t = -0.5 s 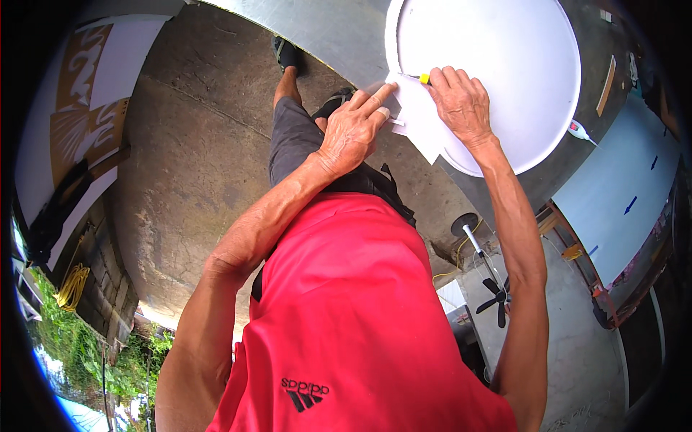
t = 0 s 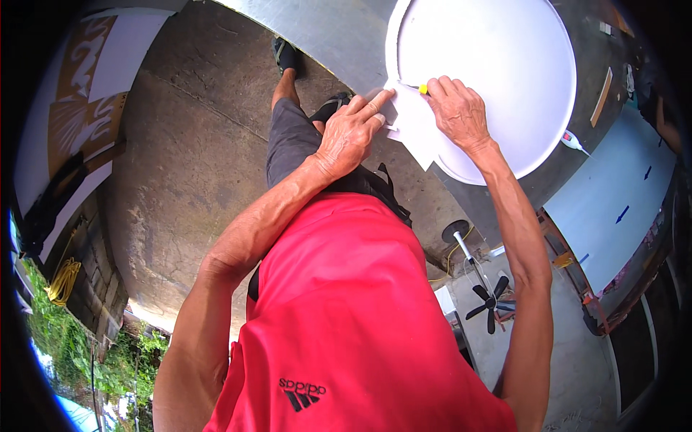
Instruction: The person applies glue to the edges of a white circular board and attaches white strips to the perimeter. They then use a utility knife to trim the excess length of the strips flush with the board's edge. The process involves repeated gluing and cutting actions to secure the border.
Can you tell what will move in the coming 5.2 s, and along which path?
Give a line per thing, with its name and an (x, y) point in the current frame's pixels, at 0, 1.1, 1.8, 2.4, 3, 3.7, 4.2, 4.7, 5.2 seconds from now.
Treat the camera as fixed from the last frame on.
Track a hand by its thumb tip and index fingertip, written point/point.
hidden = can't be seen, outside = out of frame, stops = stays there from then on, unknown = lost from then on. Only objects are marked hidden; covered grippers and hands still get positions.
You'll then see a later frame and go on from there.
yellow and black utility knife: (426, 90) (431, 113) (371, 128) (353, 113) (349, 118) (344, 118) stops
short white strip piece: (390, 127) (385, 118) (413, 43) (420, 49) (399, 74) (400, 75) (402, 76) (403, 80) (399, 71)
left hand: (369, 134)/(374, 125) (371, 120)/(369, 112) (398, 33)/(396, 28) (406, 39)/(403, 29) (389, 61)/(385, 49) (390, 63)/(389, 53) (391, 65)/(389, 56) (393, 68)/(393, 61) (388, 61)/(389, 53)
right hand: (426, 93)/(434, 88) (428, 99)/(432, 100) (378, 111)/(367, 125) (364, 103)/(347, 107) (359, 112)/(340, 118) (352, 110)/(337, 113) (346, 111)/(337, 119) (347, 109)/(337, 112) (340, 107)/(339, 113)

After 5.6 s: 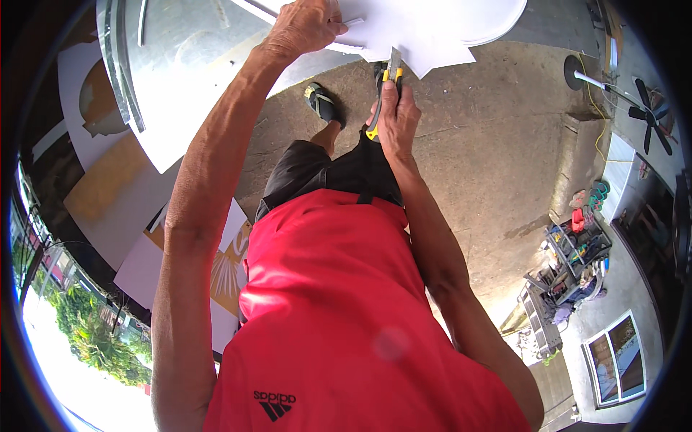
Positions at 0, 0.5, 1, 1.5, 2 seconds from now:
yellow and black utility knife: (385, 92) (433, 14) outside outside outside
short white strip piece: (353, 22) (336, 25) (373, 66) (375, 54) (373, 51)
left hand: (336, 27)/(330, 23) (336, 35)/(327, 36) (379, 73)/(375, 75) (382, 60)/(373, 60) (382, 55)/(375, 57)
right hand: (379, 81)/(379, 93) (429, 21)/(437, 20) outside outside (373, 43)/(366, 36)

